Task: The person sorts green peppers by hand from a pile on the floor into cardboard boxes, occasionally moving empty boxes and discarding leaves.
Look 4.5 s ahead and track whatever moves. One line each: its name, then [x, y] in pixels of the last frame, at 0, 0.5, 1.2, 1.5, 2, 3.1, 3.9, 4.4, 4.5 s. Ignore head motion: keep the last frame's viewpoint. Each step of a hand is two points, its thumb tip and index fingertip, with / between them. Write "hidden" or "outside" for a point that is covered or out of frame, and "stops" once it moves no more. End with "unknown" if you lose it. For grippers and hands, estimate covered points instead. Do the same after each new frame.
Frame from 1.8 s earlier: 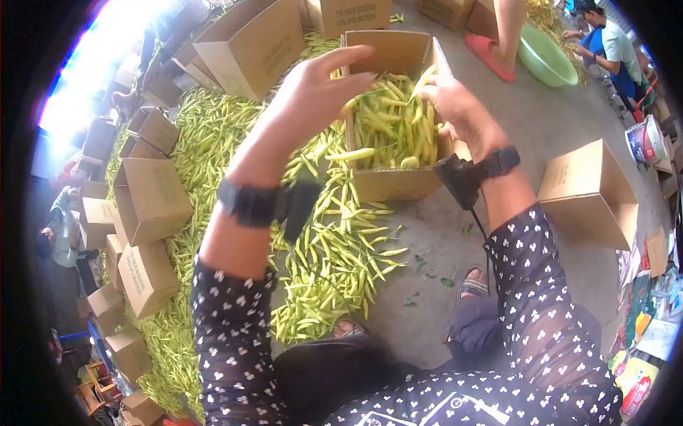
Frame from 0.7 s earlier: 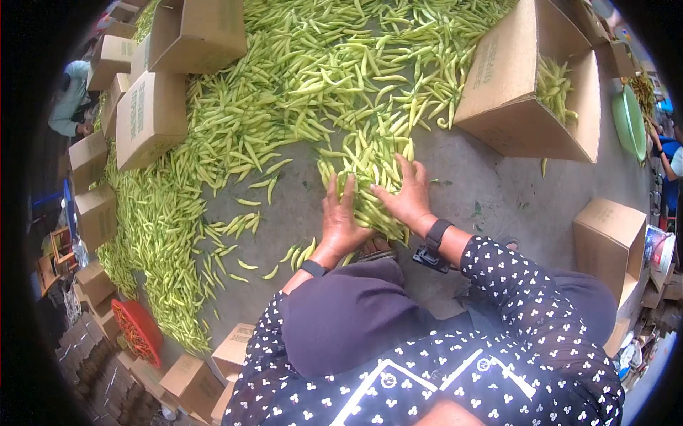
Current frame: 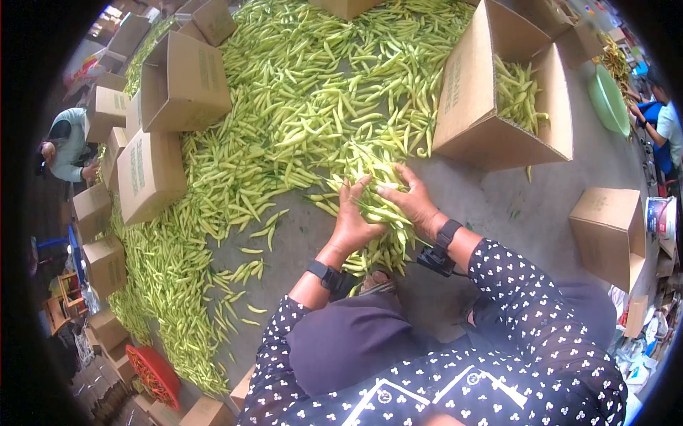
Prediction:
bunch of green peppers: [376, 194] [489, 65] hidden hidden hidden hidden hidden hidden hidden
bunch of green peppers: hidden hidden hidden hidden [291, 144] [325, 142] [485, 29] [503, 77] [486, 76]
left hand: [385, 226]/[364, 176] [477, 125]/[492, 40] [261, 132]/[237, 123] [203, 189]/[185, 206] [263, 141]/[236, 138] [342, 169]/[307, 134] [496, 67]/outside [498, 63]/[485, 37] [460, 70]/[449, 47]
right hand: [377, 190]/[390, 166] [507, 73]/[518, 44] [416, 118]/[422, 81] [389, 108]/[419, 90] [320, 121]/[336, 100] [336, 148]/[353, 125] [519, 48]/[499, 28] [518, 81]/[526, 63] [481, 105]/[497, 60]

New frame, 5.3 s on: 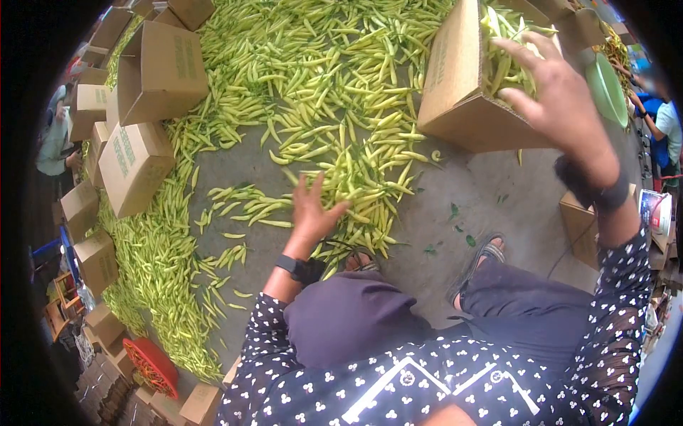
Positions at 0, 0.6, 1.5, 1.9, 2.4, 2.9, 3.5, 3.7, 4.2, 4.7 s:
cardboard box of green peppers: [486, 77] [486, 77] [486, 77] [486, 77] [486, 77] [486, 77] [486, 77] [491, 55] [581, 47] [590, 67]
bunch of green peppers: [365, 192] [356, 180] [342, 123] [351, 109] [561, 19] [547, 46] hidden hidden hidden hidden
left hand: [346, 206]/[320, 173] [357, 237]/[340, 183] [349, 161]/[333, 110] [361, 155]/[340, 95] [571, 68]/outside [530, 118]/[546, 48] [526, 61]/[516, 14] [486, 92]/[461, 99] [585, 50]/[562, 27] [535, 168]/[548, 156]
right hand: [511, 89]/[504, 38] [385, 186]/[389, 140] [339, 125]/[359, 106] [350, 109]/[363, 93] outside [537, 105]/[556, 66] [583, 58]/[577, 44] [548, 64]/[531, 71] [602, 68]/[593, 64] [615, 83]/[604, 84]

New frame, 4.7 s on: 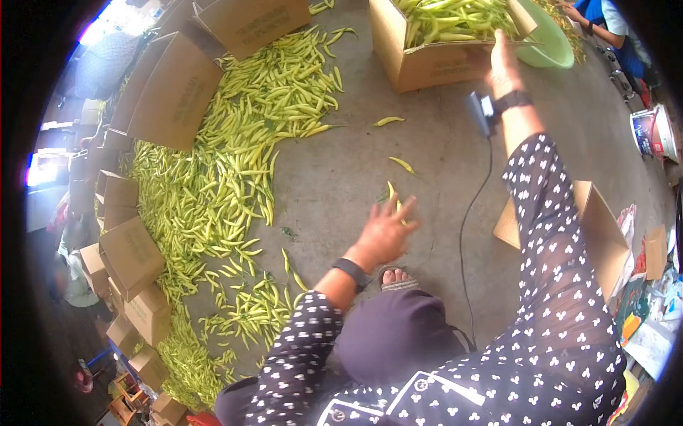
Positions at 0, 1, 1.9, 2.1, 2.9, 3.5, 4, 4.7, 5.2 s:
open cardboard box: [592, 234] [592, 234] [592, 234] [561, 260] [132, 289] [167, 356] [142, 264] [146, 216] [146, 216]
left hand: [403, 240]/[418, 215] [320, 274]/[322, 266] [211, 319]/[204, 308] [237, 356]/[226, 347] [231, 319]/[206, 315] [260, 335]/[238, 328] [231, 326]/[218, 310] [223, 271]/[204, 269] [138, 215]/[112, 217]
right hand: [496, 32]/[490, 41] [347, 179]/[354, 167] [547, 245]/[584, 220] [547, 269]/[575, 248] [163, 352]/[155, 342] [196, 383]/[194, 381] [155, 305]/[153, 303] [289, 43]/[302, 28] [226, 123]/[230, 102]

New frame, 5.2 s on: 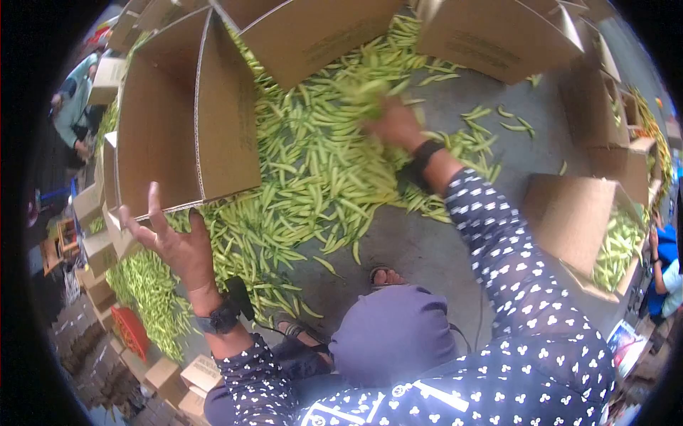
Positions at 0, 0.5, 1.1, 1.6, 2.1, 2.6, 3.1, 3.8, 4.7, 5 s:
bunch of green peppers: hidden hidden [311, 191] [318, 194] [94, 195] hidden hidden hidden hidden hidden
bunch of green peppers: hidden hidden hidden hidden hidden hidden hidden [304, 157] [171, 189] [149, 199]
left hand: [191, 203]/[146, 189] [180, 248]/[150, 259] [338, 231]/[285, 203] [340, 238]/[297, 198] [124, 228]/[96, 191] [227, 239]/[217, 228] [300, 220]/[293, 200] [321, 194]/[270, 165] [171, 235]/[137, 200] [147, 235]/[126, 221]
right hand: [358, 123]/[374, 93] [458, 145]/[484, 140] [316, 204]/[335, 165] [325, 210]/[336, 170] [74, 216]/[84, 120] [410, 70]/[412, 65] [407, 83]/[413, 80] [300, 141]/[322, 111] [93, 210]/[112, 174] [171, 141]/[190, 89]

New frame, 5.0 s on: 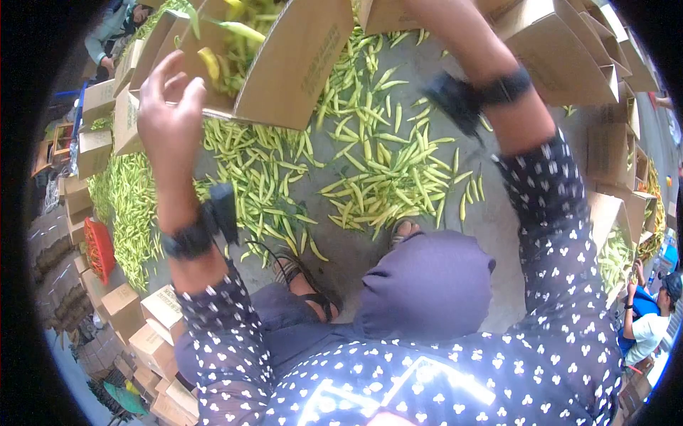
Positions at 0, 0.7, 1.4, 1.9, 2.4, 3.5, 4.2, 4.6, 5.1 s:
bunch of green peppers: hidden [381, 190] [375, 105] [272, 34] hidden hidden hidden hidden hidden
bunch of green peppers: hidden hidden hidden hidden hidden [362, 130] [372, 131] [383, 135] [238, 36]
left hand: [208, 79]/[188, 58] [367, 232]/[357, 181] [393, 145]/[375, 83] [217, 77]/[192, 46] [404, 198]/[416, 172] [369, 158]/[338, 115] [382, 164]/[364, 118] [391, 171]/[387, 112] [232, 81]/[199, 17]
right hand: outside [395, 184]/[417, 159] [402, 104]/[399, 83] [467, 10]/[480, 2] [490, 98]/[503, 90] [356, 120]/[354, 97] [375, 137]/[383, 122] [390, 126]/[388, 120] outside

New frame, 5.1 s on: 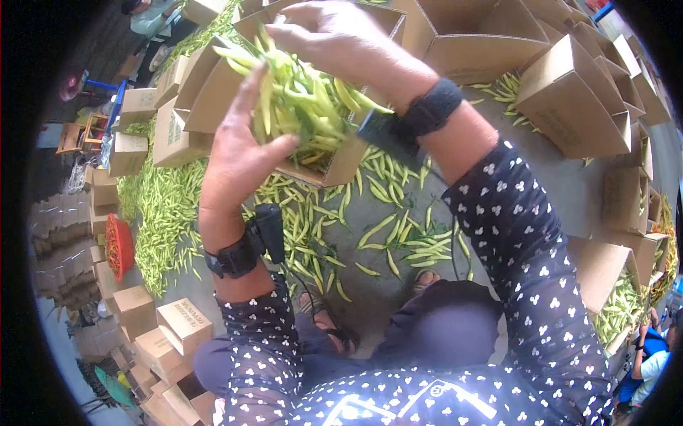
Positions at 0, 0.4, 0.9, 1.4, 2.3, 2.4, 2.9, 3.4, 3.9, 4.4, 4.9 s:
open cardboard box: [299, 101] [318, 101] [362, 150] [526, 165] stops
small handful of green peppers: hidden hidden hidden hidden [424, 232] [424, 234] [420, 243] [397, 227] [444, 128] hidden hidden
small handful of green peppers: hidden hidden hidden hidden [443, 248] [441, 248] [432, 243] [461, 218] [462, 221] [513, 227] hidden
left hand: [291, 138]/[261, 67] [257, 163]/[253, 143] [224, 183]/[232, 165] [461, 95]/[456, 87] [421, 256]/[435, 230] [422, 252]/[431, 239] [416, 249]/[424, 232] [400, 235]/[402, 221] [458, 128]/[458, 121] [419, 204]/[408, 195] [421, 221]/[419, 211]
right hand: [272, 38]/[293, 25] [389, 33]/[405, 30] [475, 136]/[477, 142] [577, 210]/[580, 204] [445, 265]/[444, 237] [443, 265]/[441, 241] [439, 254]/[437, 239] [463, 225]/[460, 211] [465, 225]/[462, 216] [502, 227]/[509, 214] [598, 105]/[599, 94]

